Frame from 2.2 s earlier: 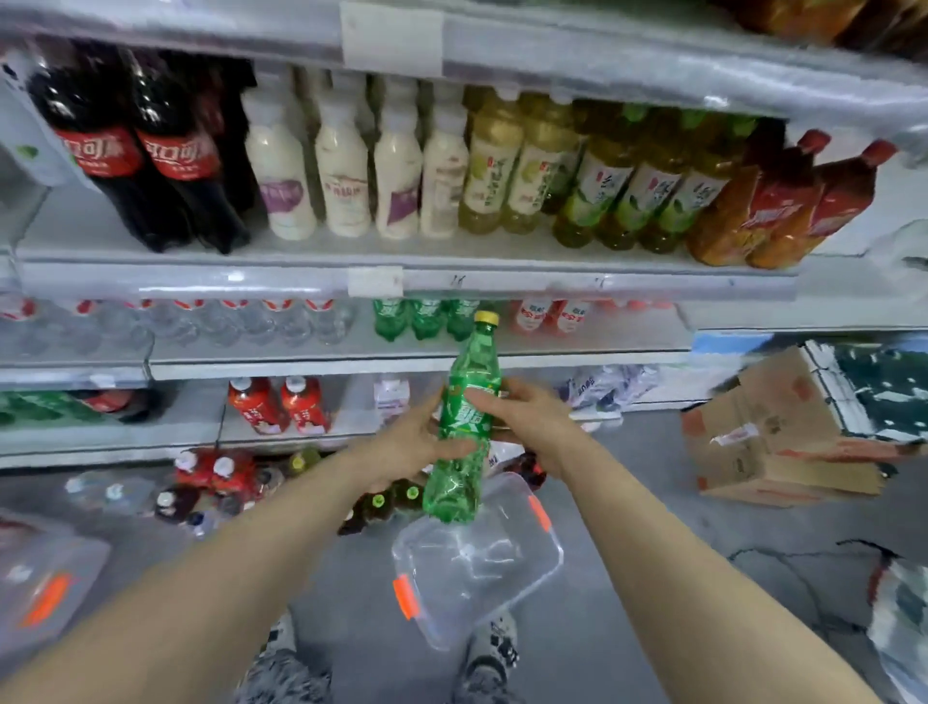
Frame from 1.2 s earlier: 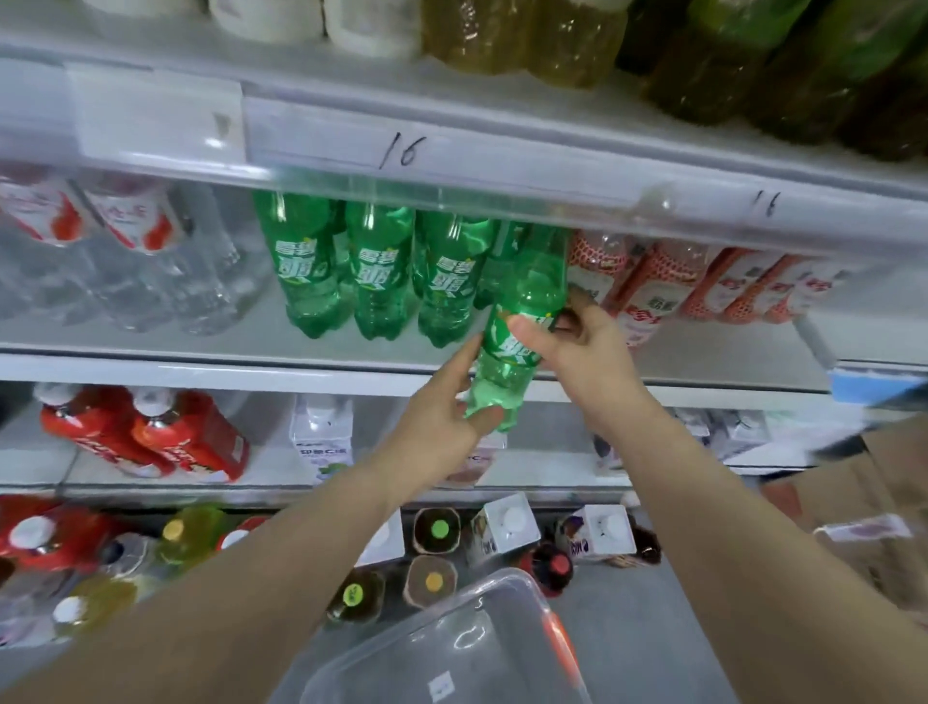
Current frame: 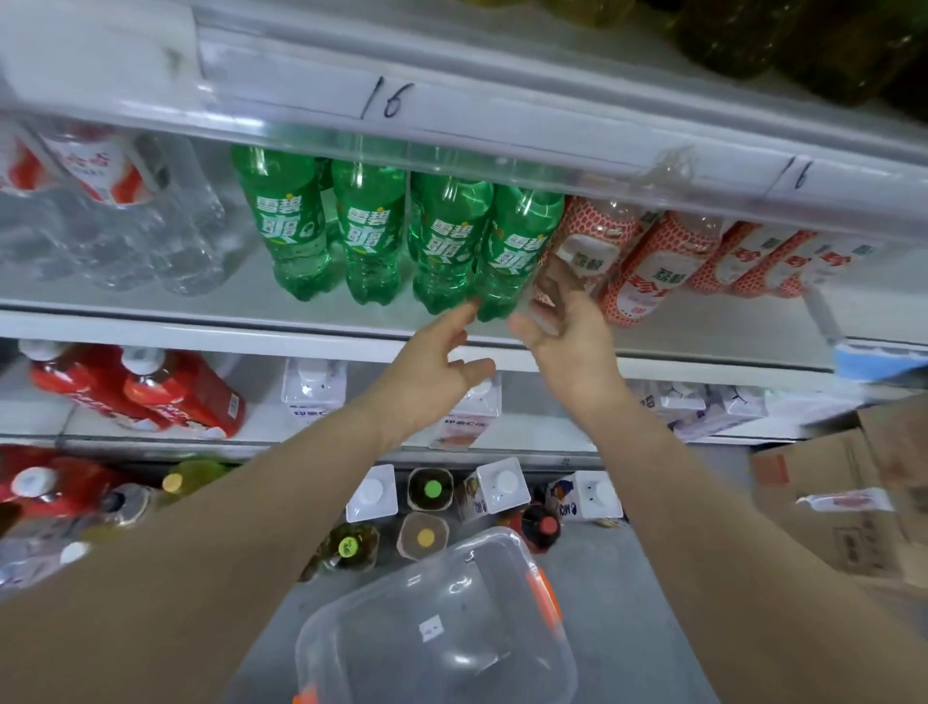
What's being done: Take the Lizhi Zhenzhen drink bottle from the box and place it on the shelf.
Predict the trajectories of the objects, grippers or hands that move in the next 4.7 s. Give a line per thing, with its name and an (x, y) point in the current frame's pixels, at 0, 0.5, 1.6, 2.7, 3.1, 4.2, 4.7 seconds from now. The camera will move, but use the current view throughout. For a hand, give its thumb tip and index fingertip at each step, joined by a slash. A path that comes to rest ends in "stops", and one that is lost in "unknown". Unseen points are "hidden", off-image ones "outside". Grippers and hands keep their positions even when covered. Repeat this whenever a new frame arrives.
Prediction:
left hand: (490, 361)/(479, 297) (277, 489)/(283, 424) outside outside outside outside unknown
right hand: (510, 319)/(534, 272) (337, 489)/(358, 411) outside outside outside outside unknown

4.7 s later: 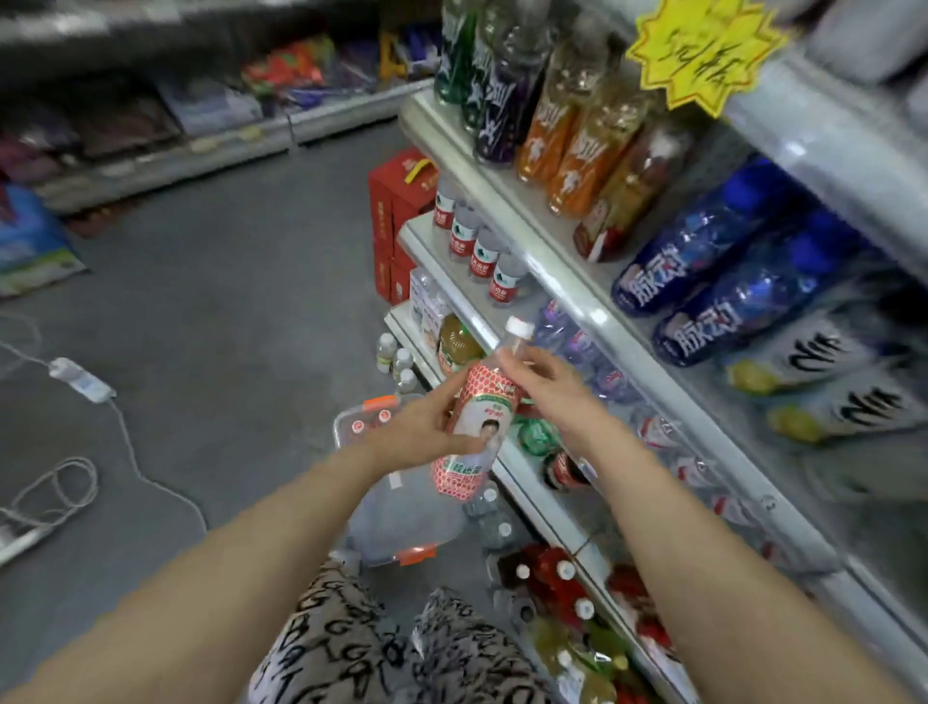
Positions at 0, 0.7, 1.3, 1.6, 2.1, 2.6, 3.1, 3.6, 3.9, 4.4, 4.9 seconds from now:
red-patterned lychee drink bottle: (478, 417) (635, 556) outside hidden hidden hidden outside outside outside outside outside
left hand: (489, 445)/(482, 363) (617, 599)/(710, 500) outside unknown
right hand: (495, 354)/(496, 358) (694, 549)/(712, 524) outside unknown

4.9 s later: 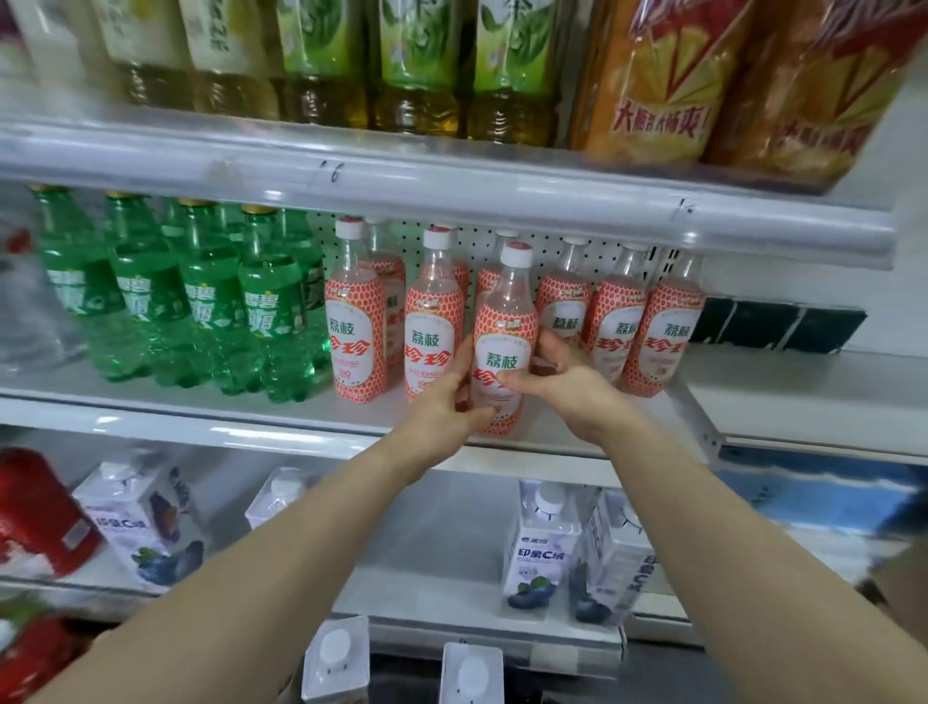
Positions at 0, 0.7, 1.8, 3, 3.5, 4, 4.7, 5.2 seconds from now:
red-patterned lychee drink bottle: (503, 345) (504, 330) (413, 114) hidden hidden hidden hidden hidden
left hand: (493, 415)/(481, 335) (494, 421)/(475, 349) (64, 153)/(152, 102) unknown
right hand: (496, 378)/(503, 333) (501, 363)/(521, 326) (247, 190)/(286, 175) unknown

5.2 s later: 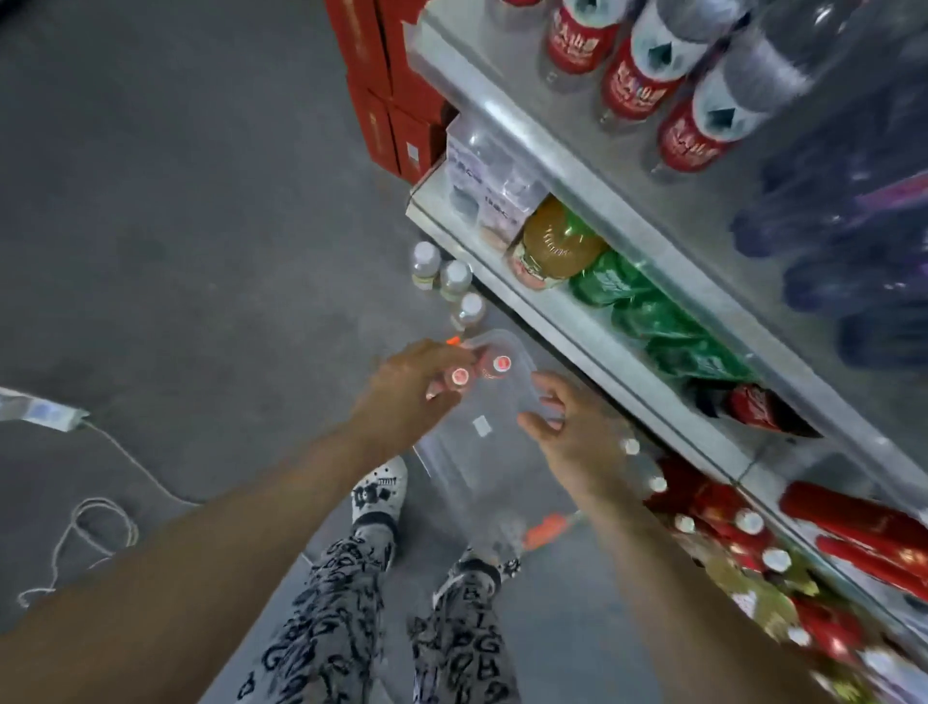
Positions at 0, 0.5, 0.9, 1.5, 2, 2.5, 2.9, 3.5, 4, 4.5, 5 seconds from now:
red-patterned lychee drink bottle: (494, 363) (494, 363) (495, 366) (503, 406) (514, 476) outside hidden hidden hidden hidden hidden
left hand: (451, 400)/(467, 366) (477, 388)/(490, 351) (480, 383)/(495, 353) (495, 403)/(514, 379) (508, 513)/(515, 434) outside/(689, 588) unknown
right hand: (521, 415)/(527, 378) (497, 396)/(516, 365) (490, 373)/(500, 355) (516, 389)/(516, 390) (566, 415)/(551, 424) (758, 676)/(764, 621) unknown

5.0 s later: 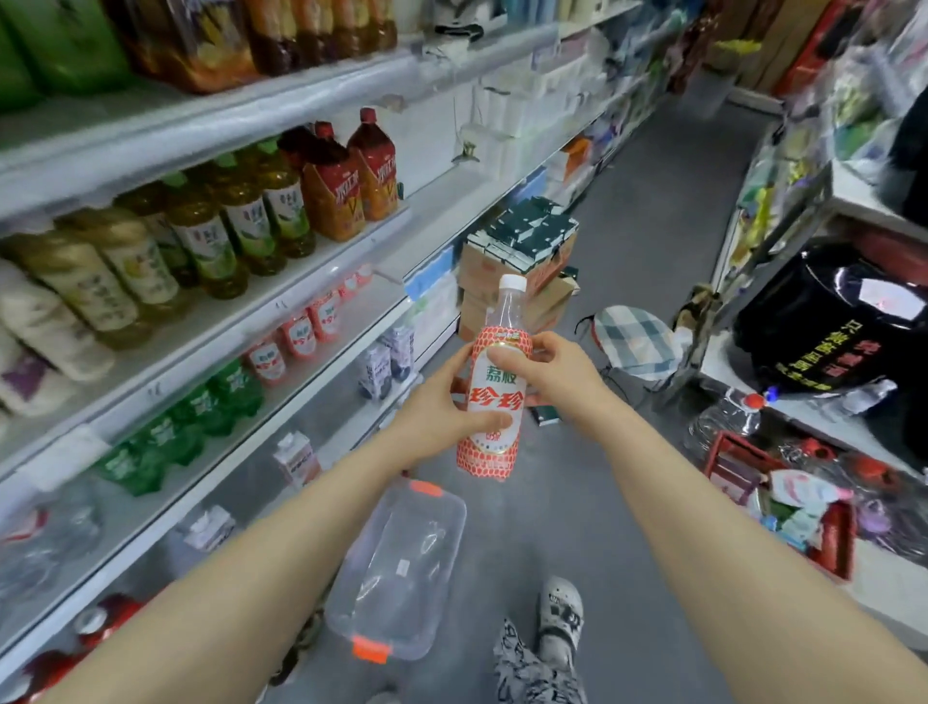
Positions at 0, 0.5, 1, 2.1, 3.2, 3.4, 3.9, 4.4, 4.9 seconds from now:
red-patterned lychee drink bottle: (496, 385) (540, 289) (459, 296) (362, 286) (359, 285) (359, 285) (359, 285) (359, 285) hidden
left hand: (510, 416)/(492, 346) (552, 315)/(510, 269) (478, 311)/(432, 285) (376, 309)/(347, 291) (395, 319)/(370, 304) (410, 308)/(388, 294) (412, 300)/(391, 282) (345, 481)/(302, 470) outside
right hand: (488, 351)/(510, 348) (524, 276)/(530, 270) (449, 298)/(446, 298) (361, 293)/(352, 278) (397, 309)/(378, 294) (413, 300)/(394, 293) (415, 287)/(389, 284) (348, 436)/(309, 447) outside

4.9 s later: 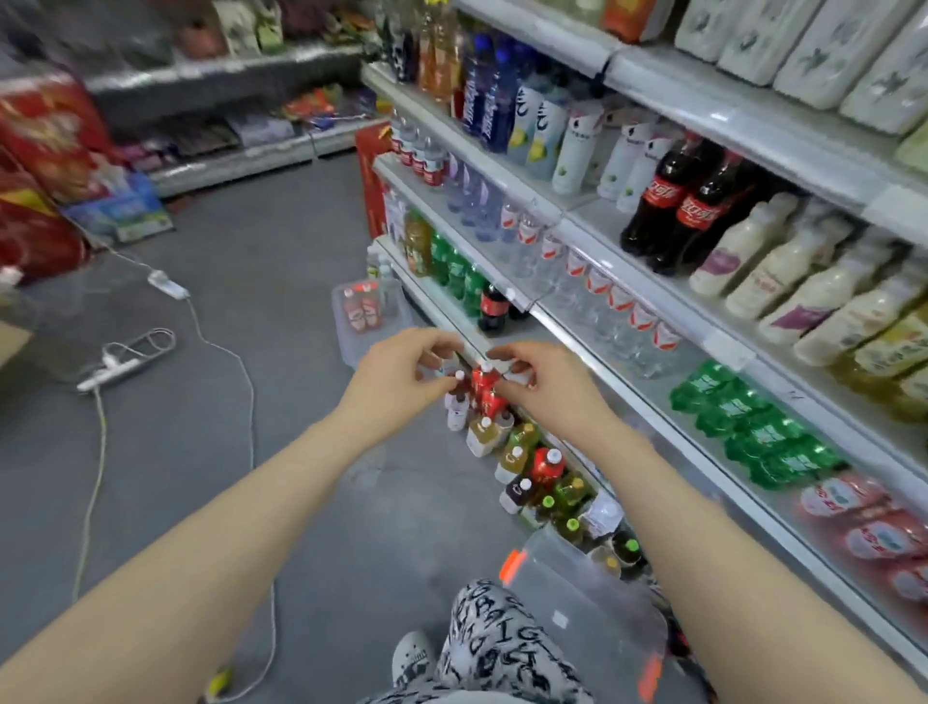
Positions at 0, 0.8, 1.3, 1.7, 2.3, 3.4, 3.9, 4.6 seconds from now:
red-patterned lychee drink bottle: (371, 308) (371, 308) (371, 308) (371, 308) (371, 308) (371, 308) (365, 299) (358, 218)
left hand: (448, 382)/(463, 354) (312, 171)/(319, 157) (290, 140)/(298, 127) (299, 157)/(305, 147) (334, 260)/(340, 250) (358, 297)/(367, 288) (355, 294)/(360, 274) (343, 211)/(349, 188)
right hand: (499, 386)/(489, 358) (352, 188)/(341, 175) (318, 157)/(315, 149) (326, 173)/(324, 164) (354, 261)/(356, 251) (365, 291)/(368, 292) (363, 261)/(365, 270) (353, 176)/(361, 179)

